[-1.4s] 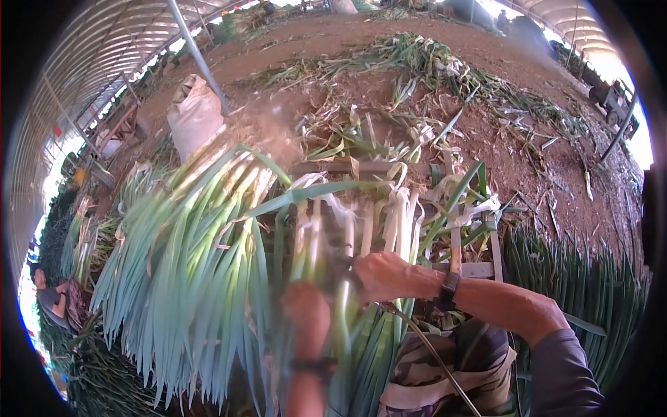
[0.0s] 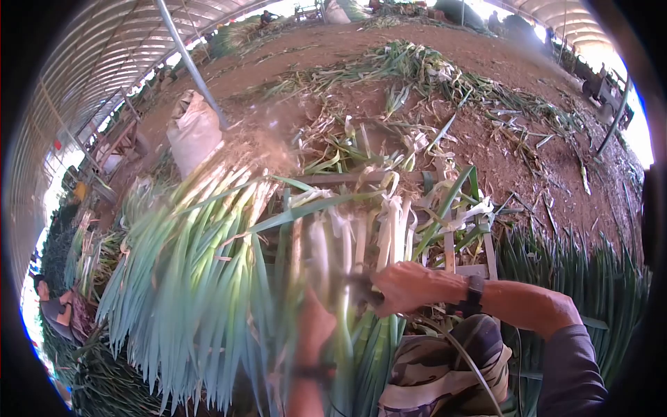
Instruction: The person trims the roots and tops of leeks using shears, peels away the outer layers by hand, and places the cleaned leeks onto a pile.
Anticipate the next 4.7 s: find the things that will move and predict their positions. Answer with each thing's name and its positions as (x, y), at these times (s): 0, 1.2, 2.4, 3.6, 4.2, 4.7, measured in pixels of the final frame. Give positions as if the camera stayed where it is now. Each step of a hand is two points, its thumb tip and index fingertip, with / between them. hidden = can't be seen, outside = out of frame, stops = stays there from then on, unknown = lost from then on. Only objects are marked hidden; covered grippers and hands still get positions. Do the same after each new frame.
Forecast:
dark hand tool with metal tip and hose: (360, 290) (348, 323) (332, 334) (328, 276) (369, 304) (428, 270)
bunch of peeled white leeks: (360, 308) (360, 308) (360, 308) (360, 308) (341, 311) (375, 303)
left hand: (328, 313)/(303, 283) (302, 315)/(291, 307) (301, 319)/(287, 308) (308, 326)/(296, 323) (317, 316)/(299, 292) (366, 312)/(326, 289)
right hand: (380, 314)/(383, 295) (370, 345)/(377, 323) (355, 359)/(358, 339) (341, 300)/(351, 289) (391, 331)/(395, 309) (444, 297)/(450, 272)

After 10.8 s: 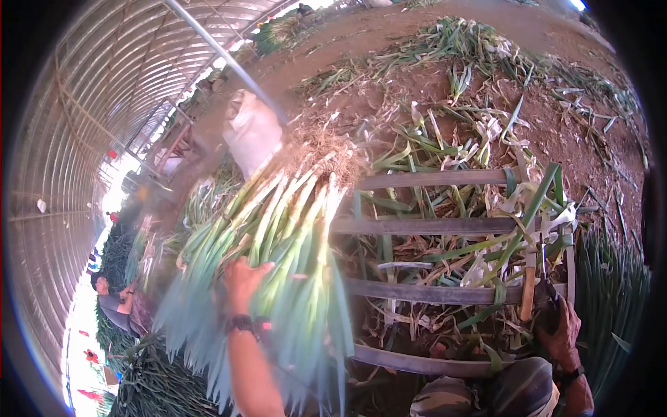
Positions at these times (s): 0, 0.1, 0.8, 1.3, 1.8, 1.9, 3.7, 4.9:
bunch of unpeeled leeks with roots: (287, 266) (288, 271) (346, 289) (384, 332) (386, 319) stops
pair of unpeeled leeks: hidden hidden (246, 255) (246, 255) (246, 255) (246, 255) (246, 255) (257, 264)
left hand: (272, 268)/(240, 256) (275, 265)/(242, 251) (339, 306)/(322, 282) (373, 354)/(351, 333) (379, 268)/(369, 249) (383, 264)/(375, 252) unknown
right hand: (544, 329)/(563, 296) (544, 329)/(563, 296) (544, 332)/(564, 297) (543, 331)/(564, 297) (543, 332)/(564, 297) (543, 332)/(564, 297) (549, 309)/(563, 285) (541, 333)/(562, 300)

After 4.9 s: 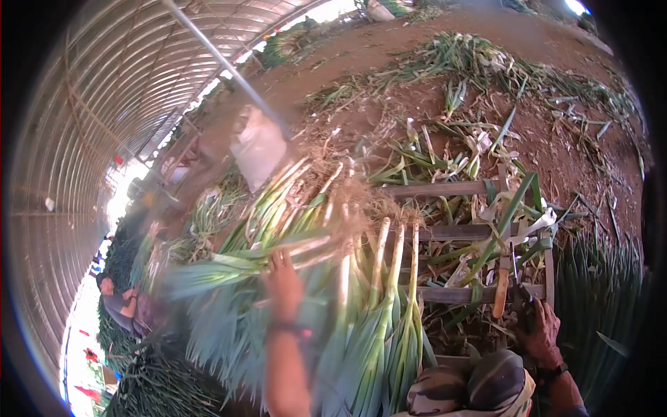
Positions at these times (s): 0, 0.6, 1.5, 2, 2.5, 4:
bunch of unpeeled leeks with roots: (375, 318) (375, 318) (375, 318) (375, 318) (421, 310) (418, 300)
pair of unpeeled leeks: (261, 265) (279, 289) (336, 317) (371, 300) (348, 289) (348, 289)
left hand: (296, 279)/(281, 250) (315, 290)/(306, 280) (356, 316)/(342, 321) (385, 308)/(372, 308) (427, 301)/(396, 276) (453, 278)/(437, 263)

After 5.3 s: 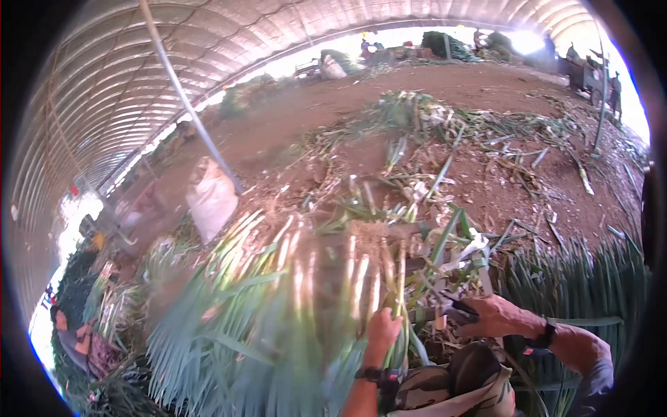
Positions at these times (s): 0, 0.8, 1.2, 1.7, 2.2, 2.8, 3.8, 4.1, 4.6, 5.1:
dark hand tool with metal tip and hose: (460, 311) (450, 324) (430, 301) (418, 269) (454, 319) (434, 324) (403, 273) (418, 283) (428, 322) (413, 339)
bunch of unpeeled leeks with roots: (365, 334) (371, 331) (373, 325) (372, 321) (373, 326) (375, 327) (371, 318) (375, 317) (373, 333) (372, 331)
left hand: (402, 318)/(391, 310) (409, 313)/(395, 305) (409, 313)/(396, 306) (408, 312)/(395, 307) (407, 315)/(399, 312) (401, 324)/(390, 318) (403, 306)/(392, 305) (405, 304)/(392, 302) (379, 341)/(369, 332) (373, 352)/(363, 342)
right hand: (463, 334)/(464, 311) (456, 347)/(459, 325) (438, 318)/(438, 298) (425, 291)/(428, 275) (460, 337)/(450, 310) (447, 340)/(434, 314) (412, 287)/(418, 275) (425, 299)/(425, 282) (440, 343)/(446, 321) (426, 356)/(434, 337)

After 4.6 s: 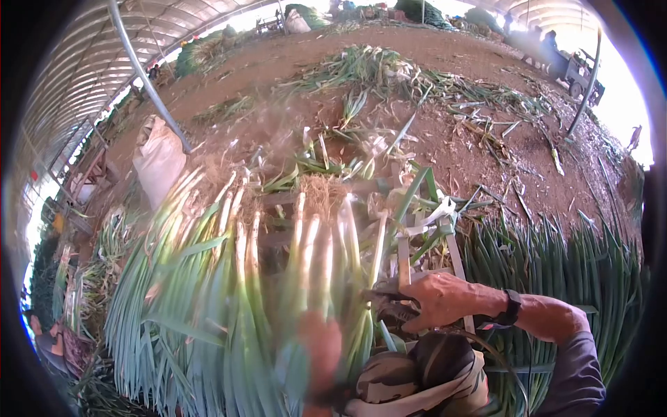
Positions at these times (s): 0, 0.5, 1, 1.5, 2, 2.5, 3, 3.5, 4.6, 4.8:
dark hand tool with metal tip and hose: (394, 303) (376, 324) (357, 284) (362, 276) (374, 291) (350, 330) (347, 286) (346, 270) (345, 290) (334, 310)
left hand: (335, 319)/(323, 309) (329, 330)/(317, 320) (328, 318)/(319, 311) (329, 315)/(319, 311) (341, 313)/(330, 304) (311, 320)/(295, 307) (315, 317)/(305, 306) (321, 316)/(312, 307) (317, 308)/(303, 299) (302, 302)/(286, 292)
right hand: (409, 331)/(415, 303) (393, 346)/(402, 321) (368, 299)/(365, 284) (376, 301)/(375, 280) (391, 310)/(378, 287) (373, 352)/(379, 327) (365, 310)/(363, 286) (363, 291)/(361, 274) (360, 313)/(355, 290) (352, 331)/(355, 310)

